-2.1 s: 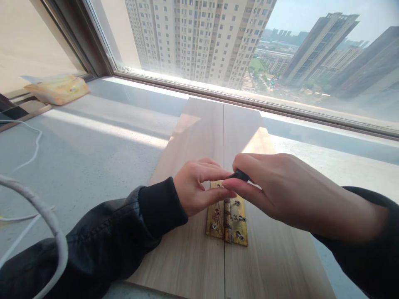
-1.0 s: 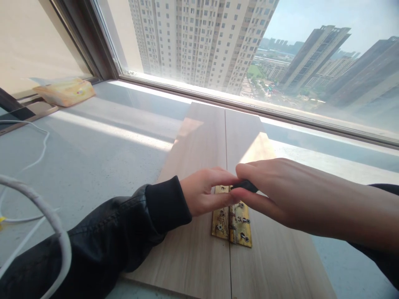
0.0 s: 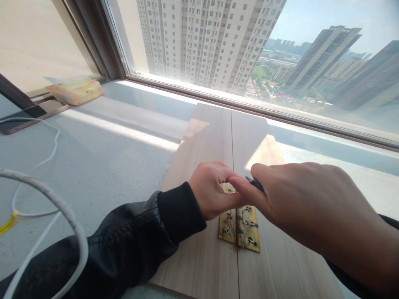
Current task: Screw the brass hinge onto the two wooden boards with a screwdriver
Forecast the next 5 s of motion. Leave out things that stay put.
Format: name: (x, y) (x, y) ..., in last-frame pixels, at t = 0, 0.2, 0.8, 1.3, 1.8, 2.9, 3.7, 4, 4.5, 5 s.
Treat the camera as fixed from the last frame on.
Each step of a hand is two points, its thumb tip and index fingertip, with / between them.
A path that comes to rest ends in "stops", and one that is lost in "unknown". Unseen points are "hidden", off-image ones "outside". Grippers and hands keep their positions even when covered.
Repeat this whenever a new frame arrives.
black-handled screwdriver: (252, 184) (252, 192) (248, 187) (247, 187) (247, 179) (253, 177) (248, 188) (249, 184) (251, 180) (254, 181)
left hand: (257, 198)/(251, 192) (256, 207)/(261, 196) (250, 202)/(258, 190) (256, 207)/(261, 196) (256, 200)/(252, 188) (260, 196)/(257, 188) (257, 206)/(260, 197) (261, 204)/(256, 190) stops
right hand: (238, 181)/(269, 196) (239, 191)/(257, 197) (238, 191)/(261, 196) (245, 194)/(262, 201) (240, 181)/(270, 197) (242, 180)/(279, 191) (247, 195)/(268, 198) (244, 188)/(270, 197) (244, 184)/(273, 195) (239, 182)/(270, 196)

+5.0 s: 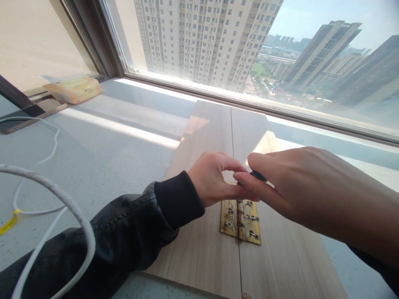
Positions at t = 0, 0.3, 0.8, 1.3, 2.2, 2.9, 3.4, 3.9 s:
black-handled screwdriver: (255, 176) (251, 177) (251, 177) (254, 180) (250, 176) (208, 145) (204, 152) (204, 151)
left hand: (260, 197)/(255, 187) (259, 196)/(255, 188) (259, 196)/(252, 187) (264, 199)/(251, 190) (256, 194)/(257, 187) (229, 144)/(209, 157) (220, 147)/(204, 158) (218, 147)/(204, 158)
right hand: (240, 177)/(271, 190) (249, 186)/(276, 184) (251, 187)/(277, 186) (250, 185)/(274, 184) (248, 186)/(263, 193) (228, 192)/(246, 204) (234, 195)/(233, 199) (243, 189)/(243, 197)

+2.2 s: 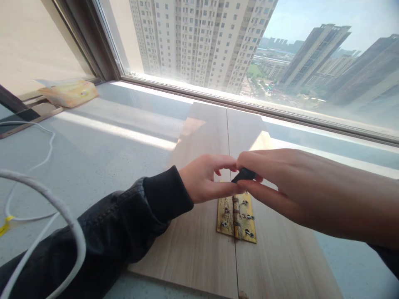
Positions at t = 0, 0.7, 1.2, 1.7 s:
black-handled screwdriver: (243, 175) (201, 146) (199, 152) (199, 152)
left hand: (248, 192)/(250, 185) (222, 144)/(203, 158) (214, 147)/(199, 159) (213, 147)/(199, 159)
right hand: (240, 185)/(255, 191) (223, 191)/(241, 202) (229, 194)/(229, 198) (237, 188)/(238, 195)

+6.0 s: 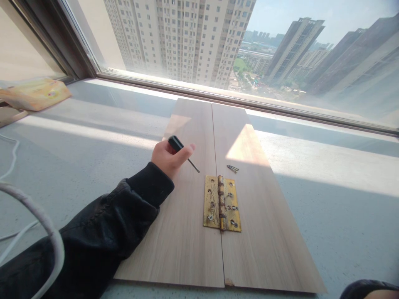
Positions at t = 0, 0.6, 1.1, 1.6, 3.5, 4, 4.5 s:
black-handled screwdriver: (182, 151) (182, 151) (222, 169) (240, 180) (239, 183) (240, 186) (242, 187)
left hand: (194, 145)/(182, 158) (195, 146)/(183, 158) (242, 186)/(224, 177) (253, 194)/(242, 187) (246, 196)/(237, 191) (247, 197)/(234, 194) (248, 194)/(233, 194)

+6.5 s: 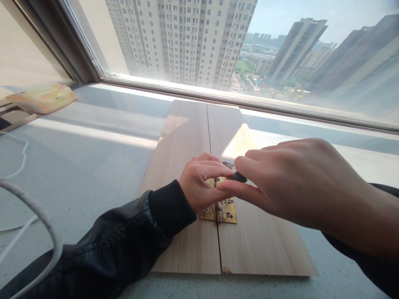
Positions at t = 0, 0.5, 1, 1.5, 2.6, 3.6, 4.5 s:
black-handled screwdriver: (238, 178) (230, 169) (227, 170) (236, 166) (240, 171) (271, 163) (261, 175)
left hand: (242, 190)/(237, 183) (238, 184)/(228, 177) (238, 185)/(234, 176) (237, 183)/(238, 169) (242, 183)/(243, 170) (221, 175)/(225, 175) (214, 164)/(218, 165)
right hand: (228, 180)/(259, 184) (224, 171)/(251, 172) (235, 175)/(242, 171) (230, 168)/(247, 173) (248, 172)/(236, 171) (270, 161)/(270, 164) (235, 168)/(241, 173)

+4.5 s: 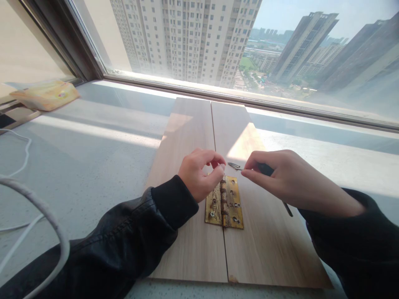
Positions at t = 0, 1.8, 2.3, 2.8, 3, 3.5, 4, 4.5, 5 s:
black-handled screwdriver: (272, 179) hidden (255, 201) (262, 197) (247, 205) (253, 201) (255, 203) (262, 200) (267, 201)
left hand: (221, 166)/(225, 168) (241, 187)/(243, 182) (227, 171)/(232, 169) (227, 172)/(232, 174) (228, 174)/(233, 175) (261, 212)/(275, 191) (260, 210)/(262, 206) (261, 216)/(279, 214) (266, 213)/(268, 205)

